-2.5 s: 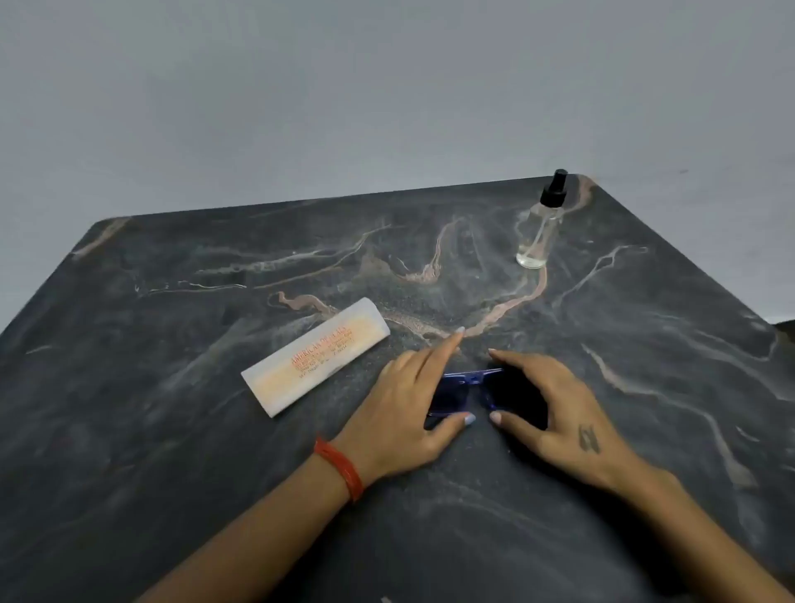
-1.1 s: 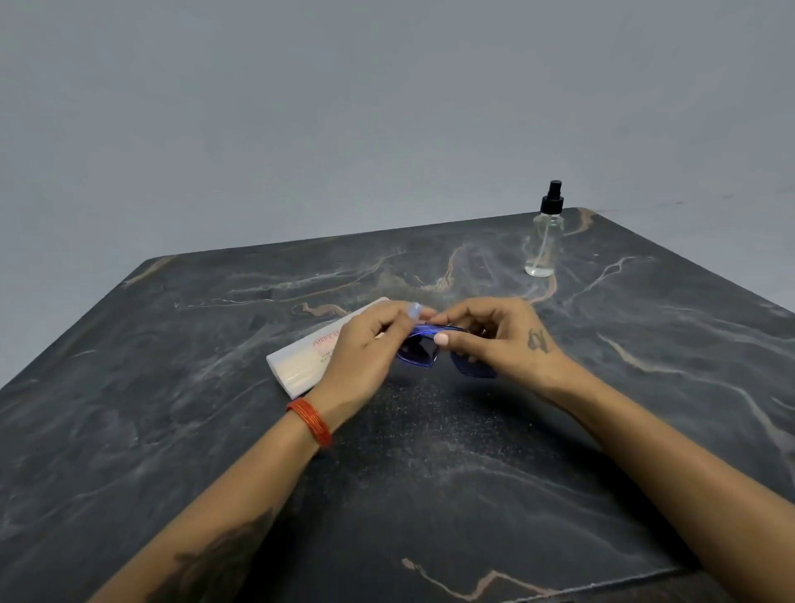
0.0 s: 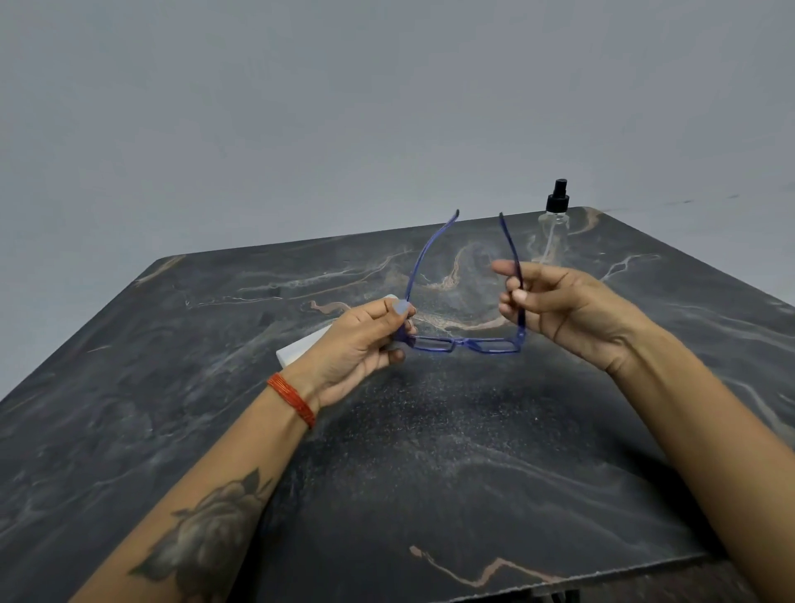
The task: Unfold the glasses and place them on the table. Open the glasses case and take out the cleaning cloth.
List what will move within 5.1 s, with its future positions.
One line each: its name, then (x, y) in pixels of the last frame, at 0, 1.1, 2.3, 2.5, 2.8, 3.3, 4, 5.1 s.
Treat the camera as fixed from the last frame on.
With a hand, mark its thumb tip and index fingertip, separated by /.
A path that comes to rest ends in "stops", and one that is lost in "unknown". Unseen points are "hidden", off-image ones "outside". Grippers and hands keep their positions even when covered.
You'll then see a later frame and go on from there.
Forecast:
blue-framed sunglasses: (465, 338) (476, 363) stops
translucent white glasses case: (325, 342) (325, 342) (330, 349) (338, 343) (318, 357) (312, 362) (310, 359) (306, 360)
left hand: (408, 310)/(416, 316) (429, 369)/(431, 345) (338, 386)/(305, 302) (333, 383)/(320, 321) (303, 401)/(303, 341) (291, 396)/(299, 348) (281, 391)/(292, 342) (265, 329)/(259, 353)
right hand: (509, 307)/(489, 273) (525, 338)/(518, 315) (310, 311)/(339, 280) (315, 318)/(352, 300) (316, 342)/(336, 314) (312, 375)/(290, 325) (323, 355)/(287, 327) (303, 357)/(303, 347)

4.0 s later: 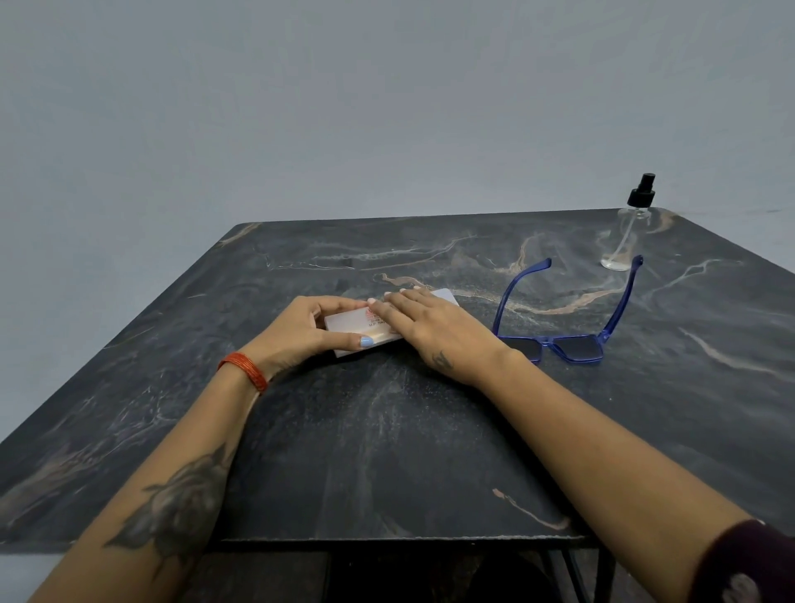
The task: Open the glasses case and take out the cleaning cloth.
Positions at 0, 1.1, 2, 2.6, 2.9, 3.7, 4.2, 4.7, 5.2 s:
yellow cleaning cloth: hidden (374, 336) (374, 336) (378, 334) (380, 334) (434, 324) (464, 337) (510, 386) (562, 369)
left hand: (370, 345)/(377, 305) (356, 289)/(349, 310) (354, 289)/(347, 306) (353, 290)/(349, 306) (354, 290)/(349, 307) (363, 316)/(380, 303) (416, 308)/(422, 280) (480, 394)/(472, 389) (493, 363)/(494, 357)
right hand: (404, 319)/(373, 290) (387, 319)/(386, 310) (418, 296)/(407, 293) (421, 304)/(410, 304) (423, 305)/(414, 303) (452, 282)/(435, 275) (465, 290)/(449, 286) (535, 353)/(518, 338) (595, 374)/(590, 365)

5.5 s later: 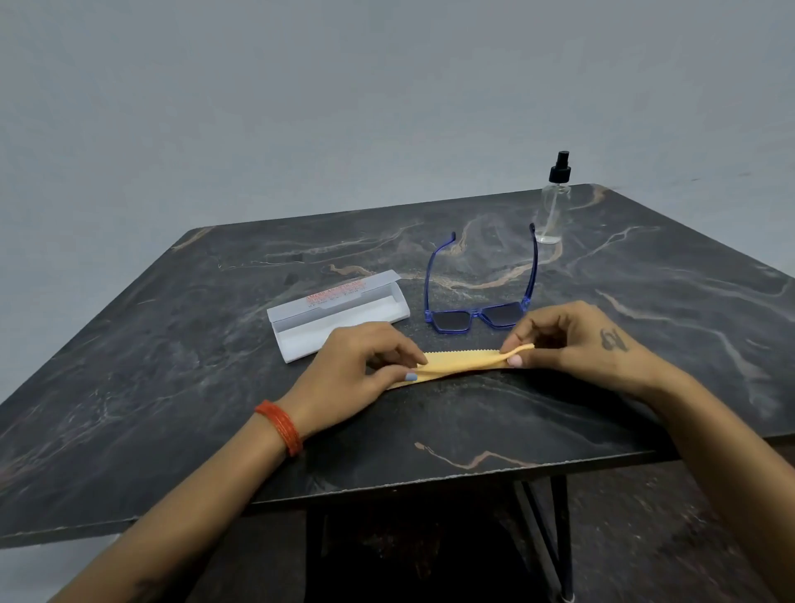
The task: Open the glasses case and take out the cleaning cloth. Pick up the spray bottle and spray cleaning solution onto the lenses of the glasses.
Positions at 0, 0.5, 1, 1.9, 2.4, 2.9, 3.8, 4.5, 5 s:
blue-framed sunglasses: (477, 315) (477, 315) (477, 315) (477, 315) (477, 315) (477, 315) (477, 315) (478, 288) (468, 268)
clear spray bottle with black nozzle: (554, 201) (554, 201) (554, 201) (554, 201) (581, 201) (636, 252) (600, 311) (582, 316) (514, 286)
left hand: (414, 371)/(424, 362) (400, 341)/(419, 342) (599, 312)/(609, 281) (556, 201)/(528, 196) (576, 214)/(564, 211) (626, 259)/(617, 250) (442, 297)/(430, 251) (440, 291)/(437, 276) (433, 277)/(424, 262)
right hand: (506, 363)/(501, 355) (502, 344)/(497, 336) (588, 296)/(583, 290) (549, 204)/(577, 175) (575, 213)/(590, 190) (622, 255)/(647, 226) (602, 288)/(576, 282) (549, 286)/(568, 215) (496, 303)/(475, 226)

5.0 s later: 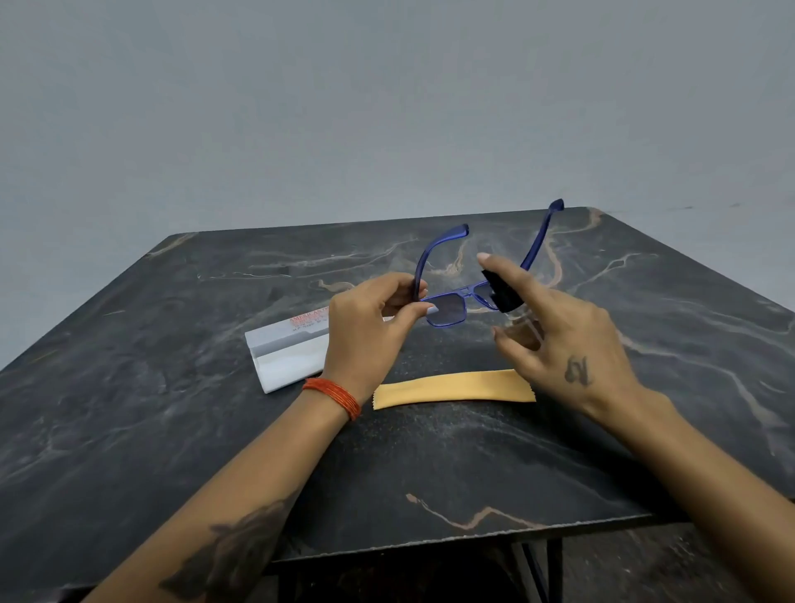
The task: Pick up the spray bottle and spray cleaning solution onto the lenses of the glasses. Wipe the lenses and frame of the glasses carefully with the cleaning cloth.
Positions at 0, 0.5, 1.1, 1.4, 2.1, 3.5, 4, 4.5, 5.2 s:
blue-framed sunglasses: (470, 295) (477, 300) (471, 296) (465, 294) (460, 293) (457, 300) (468, 320) stops
yellow cleaning cloth: (453, 387) (453, 387) (453, 387) (453, 387) (453, 387) (453, 387) (453, 387) (448, 388) (492, 359)
clear spray bottle with black nozzle: (519, 317) (512, 324) (554, 314) (565, 313) (578, 309) (549, 262) stops
left hand: (430, 303)/(422, 286) (438, 311)/(429, 294) (433, 308)/(425, 294) (429, 306)/(421, 292) (426, 308)/(418, 292) (425, 309)/(416, 288) (430, 323)/(425, 302) stops
right hand: (499, 335)/(480, 251) (504, 339)/(479, 271) (530, 314)/(537, 244) (543, 310)/(546, 251) (553, 301)/(566, 237) (516, 275)/(549, 240) (528, 298)/(536, 297) (441, 408)/(431, 368) (489, 326)/(476, 318)

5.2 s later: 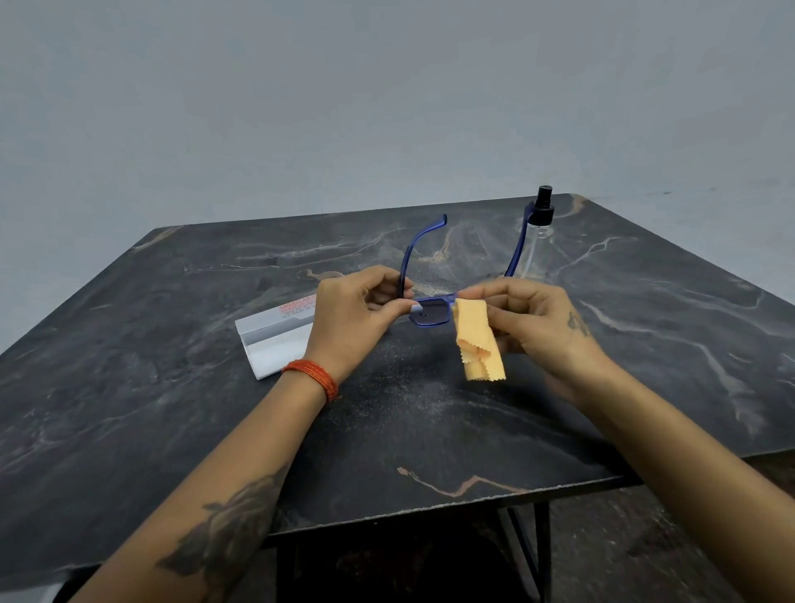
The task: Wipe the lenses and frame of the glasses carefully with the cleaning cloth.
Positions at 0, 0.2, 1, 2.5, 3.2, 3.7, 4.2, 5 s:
yellow cleaning cloth: (477, 338) (474, 335) (439, 306) (435, 310) (438, 313) (423, 329) (419, 322) (417, 313)
left hand: (419, 304)/(409, 284) (420, 304)/(410, 284) (422, 304)/(415, 283) (410, 327)/(410, 309) (408, 328)/(407, 315) (406, 330)/(403, 316) (401, 327)/(402, 316) (395, 320)/(395, 310)
right hand: (474, 307)/(461, 299) (485, 314)/(459, 308) (446, 298)/(433, 292) (431, 346)/(431, 309) (453, 322)/(442, 306) (442, 335)/(421, 327) (437, 326)/(423, 318) (438, 323)/(424, 317)

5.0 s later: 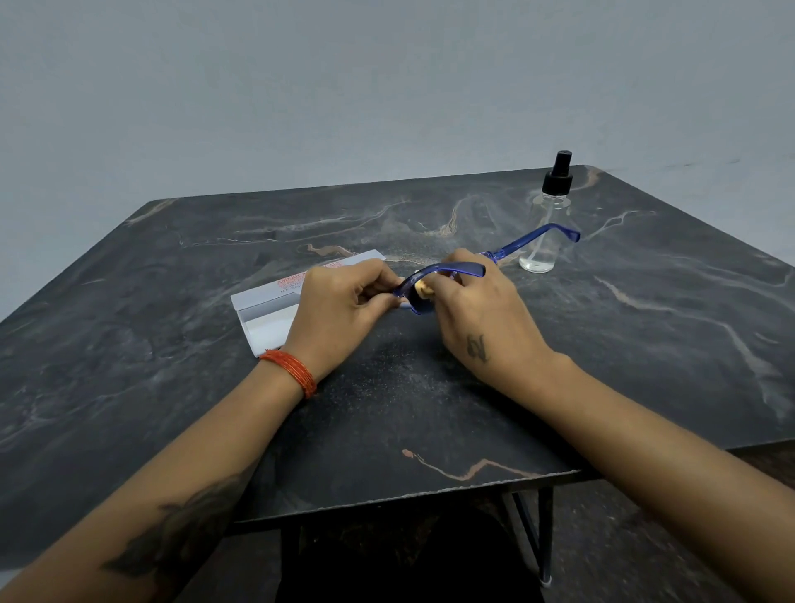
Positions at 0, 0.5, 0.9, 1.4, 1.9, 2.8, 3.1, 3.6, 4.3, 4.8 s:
yellow cleaning cloth: (424, 288) (432, 296) (420, 290) (431, 290) (426, 308) (425, 295) (421, 287) (429, 296) (420, 304) (417, 292)
right hand: (446, 299)/(431, 292) (447, 299)/(434, 295) (441, 296)/(425, 282) (451, 296)/(435, 286) (448, 301)/(420, 304) (439, 290)/(439, 297) (438, 284)/(423, 275) (441, 288)/(435, 295) (430, 298)/(419, 298) (430, 288)/(412, 277)

